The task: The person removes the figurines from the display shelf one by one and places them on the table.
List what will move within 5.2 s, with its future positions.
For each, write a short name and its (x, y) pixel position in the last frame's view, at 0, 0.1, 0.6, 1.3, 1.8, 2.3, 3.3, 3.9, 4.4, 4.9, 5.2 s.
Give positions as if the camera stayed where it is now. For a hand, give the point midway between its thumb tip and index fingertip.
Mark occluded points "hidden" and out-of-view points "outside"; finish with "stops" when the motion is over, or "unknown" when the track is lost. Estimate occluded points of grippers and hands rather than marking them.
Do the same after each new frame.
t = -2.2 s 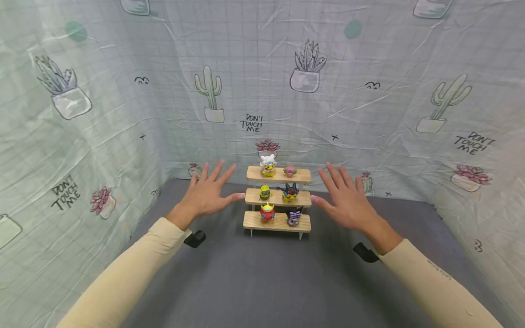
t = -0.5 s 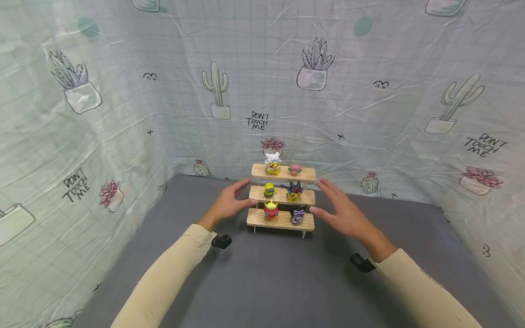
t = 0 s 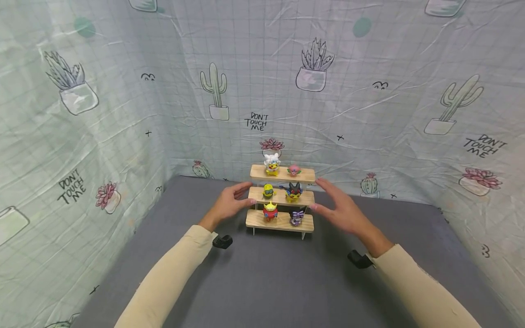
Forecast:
small pink figurine: (294, 170) (294, 170) (294, 170) (294, 170) (293, 170) (293, 169) (295, 170) (302, 170) (309, 170) (315, 172) (317, 172)
right hand: (312, 192) (312, 190) (309, 178) (304, 171) (296, 169) (292, 168) (292, 168) (298, 168) (306, 169) (313, 170) (316, 170)

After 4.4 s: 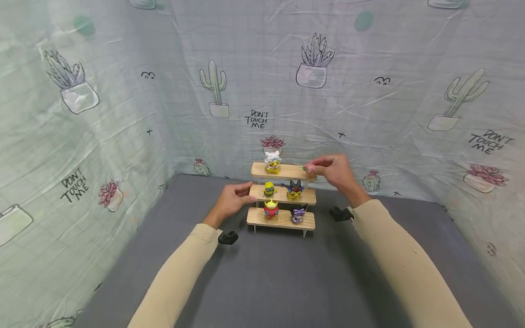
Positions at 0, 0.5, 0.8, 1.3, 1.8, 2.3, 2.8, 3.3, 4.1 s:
small pink figurine: (309, 168) (315, 169) (318, 170) (324, 172) (329, 173) (334, 176) (337, 180) (340, 185) (342, 193)
right hand: (307, 167) (313, 167) (317, 168) (323, 169) (328, 172) (332, 174) (336, 178) (338, 183) (339, 192)

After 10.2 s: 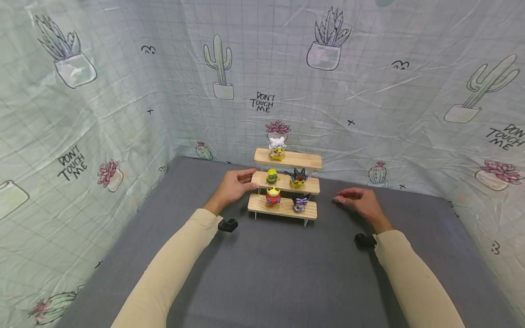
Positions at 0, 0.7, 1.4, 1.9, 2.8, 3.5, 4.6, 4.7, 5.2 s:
right hand: (338, 197) (337, 196) (337, 196) (338, 197) (337, 196) (342, 197) (336, 169) (333, 167) (321, 157)

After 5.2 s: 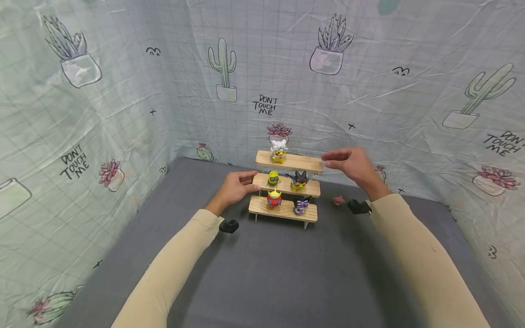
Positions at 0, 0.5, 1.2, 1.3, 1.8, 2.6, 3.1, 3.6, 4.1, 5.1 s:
yellow figurine with white hood: (279, 151) (279, 151) (279, 151) (279, 151) (279, 150) (280, 148) (292, 145) (304, 145) (320, 146) (342, 155)
right hand: (322, 160) (307, 153) (286, 148) (284, 147) (277, 145) (279, 144) (291, 140) (303, 141) (319, 142) (342, 152)

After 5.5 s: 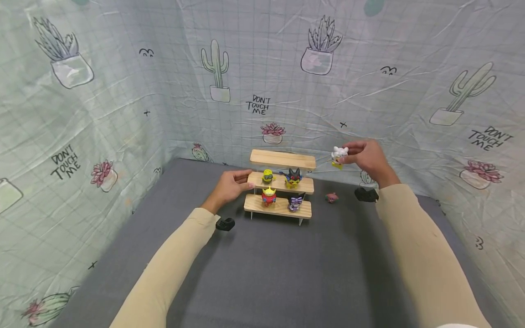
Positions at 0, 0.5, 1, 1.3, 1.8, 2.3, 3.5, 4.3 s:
yellow figurine with white hood: (339, 157) (344, 162) (347, 167) (352, 172) (357, 177) (357, 180) (360, 187) (361, 192)
right hand: (338, 154) (343, 159) (347, 165) (351, 169) (356, 174) (357, 178) (360, 184) (360, 188)

